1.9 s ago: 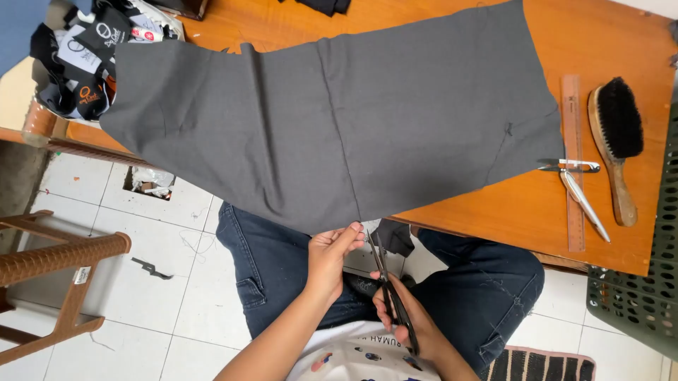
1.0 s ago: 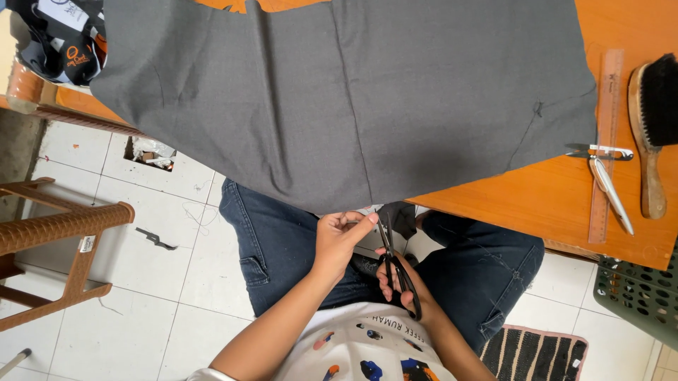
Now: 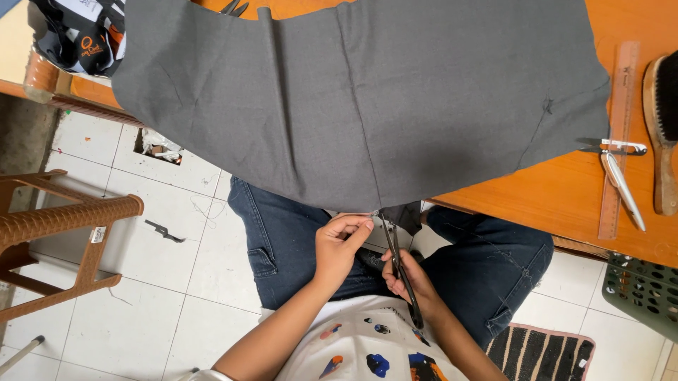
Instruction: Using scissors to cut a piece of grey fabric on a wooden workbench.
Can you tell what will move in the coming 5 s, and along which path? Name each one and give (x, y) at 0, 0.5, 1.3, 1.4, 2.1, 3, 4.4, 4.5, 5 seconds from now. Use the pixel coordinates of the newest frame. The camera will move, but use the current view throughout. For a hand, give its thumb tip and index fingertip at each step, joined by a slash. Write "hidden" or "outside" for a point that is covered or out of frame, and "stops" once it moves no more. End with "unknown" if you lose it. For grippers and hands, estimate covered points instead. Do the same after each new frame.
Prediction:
grey fabric piece: (357, 95) (356, 97) (357, 99) (357, 100) (358, 102) (358, 106) (357, 111) stops
large black-handled scissors: (399, 267) (402, 258) (398, 247) stops
left hand: (370, 224)/(371, 222) (376, 208)/(378, 215) (375, 205)/(372, 208) (375, 206)/(372, 209) (377, 207)/(375, 211) (376, 207)/(374, 214) (378, 213)/(372, 207) stops
right hand: (396, 281)/(382, 262) (401, 266)/(379, 250) (393, 252)/(380, 249) (393, 251)/(381, 249) (390, 248)/(382, 250) (389, 249)/(381, 253) (393, 242)/(380, 250) stops

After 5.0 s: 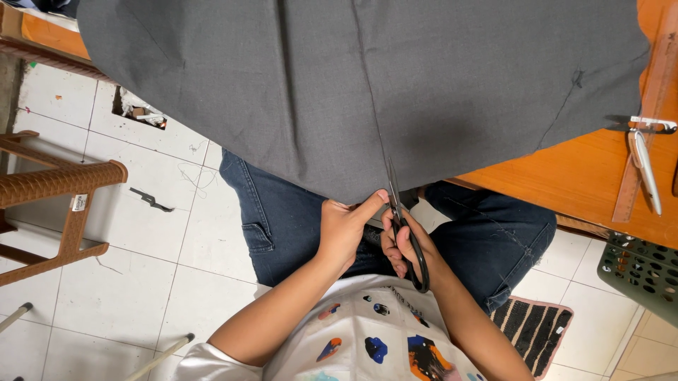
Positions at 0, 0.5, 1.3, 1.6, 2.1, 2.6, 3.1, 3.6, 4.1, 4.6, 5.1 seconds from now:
left hand: (386, 196)/(378, 186) (389, 200)/(379, 187) (386, 204)/(375, 188) (389, 206)/(389, 213) (387, 207)/(385, 205) (387, 207)/(387, 206) (386, 211)/(379, 199) (384, 211)/(382, 202) (382, 214)/(377, 203) (380, 217)/(373, 200) (383, 222)/(376, 203)
right hand: (403, 226)/(383, 229) (402, 221)/(383, 229) (402, 226)/(386, 233) (403, 224)/(385, 231) (401, 222)/(383, 232) (402, 221)/(383, 231) (400, 218)/(383, 229) stops

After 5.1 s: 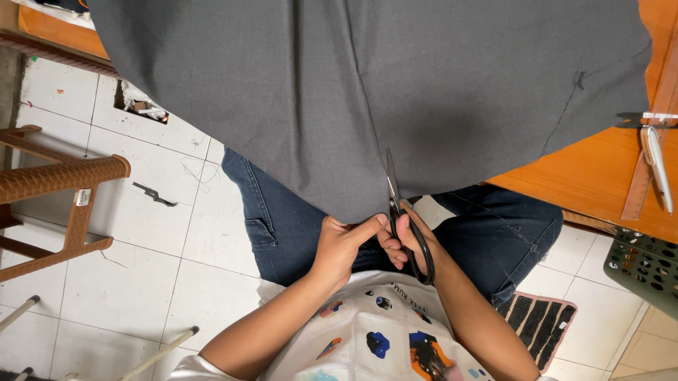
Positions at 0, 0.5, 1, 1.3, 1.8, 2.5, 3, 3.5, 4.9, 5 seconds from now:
grey fabric piece: (362, 83) (362, 83) (361, 83) (360, 84) (359, 84) (356, 84) (356, 84) (358, 89) (415, 83) (415, 83)
large black-handled scissors: (400, 216) (398, 214) (398, 212) (397, 212) (394, 209) (393, 207) (394, 213) (546, 142) (450, 240) (449, 239)
left hand: (387, 219)/(379, 200) (385, 221)/(380, 205) (385, 222)/(379, 203) (380, 225)/(376, 206) (379, 222)/(375, 207) (377, 224)/(377, 217) (370, 224)/(369, 212) (366, 224)/(365, 229) (383, 190)/(382, 176) (384, 190)/(380, 178)
right hand: (399, 213)/(381, 223) (398, 210)/(374, 218) (395, 211)/(372, 214) (399, 209)/(374, 222) (393, 208)/(372, 212) (394, 205)/(373, 210) (391, 215)/(373, 215) (516, 138)/(553, 138) (455, 251)/(415, 237) (457, 247)/(412, 234)

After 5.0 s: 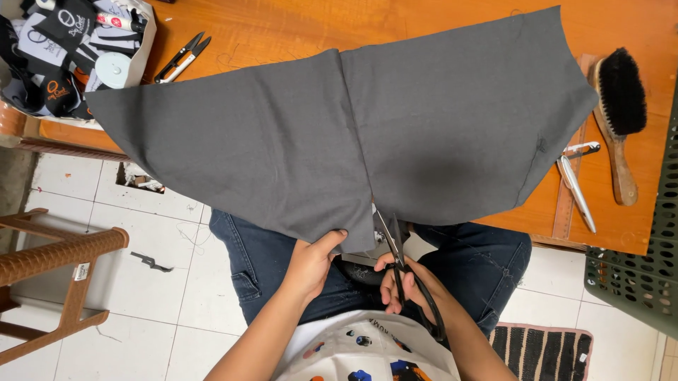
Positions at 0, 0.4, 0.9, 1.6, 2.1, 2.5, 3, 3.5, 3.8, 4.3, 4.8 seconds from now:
large black-handled scissors: (403, 268) (396, 257) (389, 233) (387, 227) (386, 225) (387, 225) (386, 220) stops
left hand: (345, 231)/(342, 221) (349, 233)/(346, 218) (349, 238)/(331, 212) (348, 240)/(332, 214) (348, 240)/(328, 214) (348, 239)/(326, 215) (348, 240)/(328, 214) (347, 241)/(327, 216) (344, 244)/(322, 218) (345, 248)/(323, 220) (341, 248)/(319, 219)
right hand: (406, 274)/(374, 268) (397, 259)/(370, 256) (389, 231)/(367, 231) (385, 223)/(365, 226) (385, 222)/(364, 232) (387, 221)/(366, 237) (387, 216)/(373, 242) (383, 210)/(379, 244) (384, 219)/(363, 233) (381, 210)/(360, 226) (381, 206)/(370, 232)

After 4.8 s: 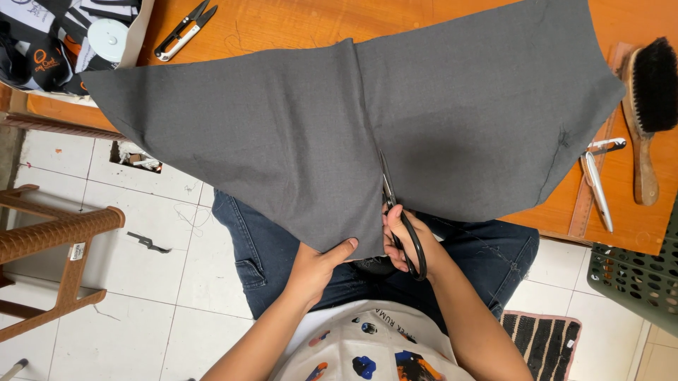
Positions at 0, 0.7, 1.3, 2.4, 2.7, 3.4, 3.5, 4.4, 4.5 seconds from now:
right hand: (396, 199)/(382, 224) (395, 197)/(379, 220) (393, 200)/(380, 220) (389, 195)/(381, 223) (390, 195)/(380, 220) (391, 193)/(377, 217) stops

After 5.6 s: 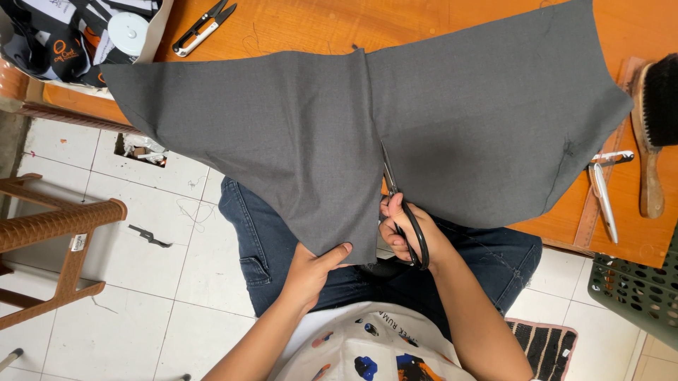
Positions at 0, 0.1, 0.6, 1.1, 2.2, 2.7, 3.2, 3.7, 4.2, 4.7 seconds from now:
grey fabric piece: (377, 138) (378, 137) (378, 139) (376, 138) (370, 151) (414, 149) (425, 157) (415, 143) (402, 135) (399, 137)
large black-handled scissors: (398, 201) (398, 201) (398, 199) (397, 198) (505, 134) (554, 151) (459, 256) (449, 240) (432, 225) (423, 219)
left hand: (349, 245)/(338, 220) (349, 245)/(338, 220) (348, 247)/(339, 220) (346, 246)/(338, 221) (329, 252)/(321, 232) (379, 262)/(371, 228) (413, 270)/(343, 297) (400, 183)/(375, 120) (390, 173)/(357, 113) (405, 190)/(396, 144)
right hand: (397, 191)/(382, 216) (396, 193)/(383, 218) (397, 187)/(380, 213) (395, 186)/(380, 215) (487, 140)/(519, 134) (535, 150)/(571, 152) (459, 254)/(422, 258) (444, 231)/(418, 243) (428, 215)/(404, 233) (421, 207)/(394, 221)

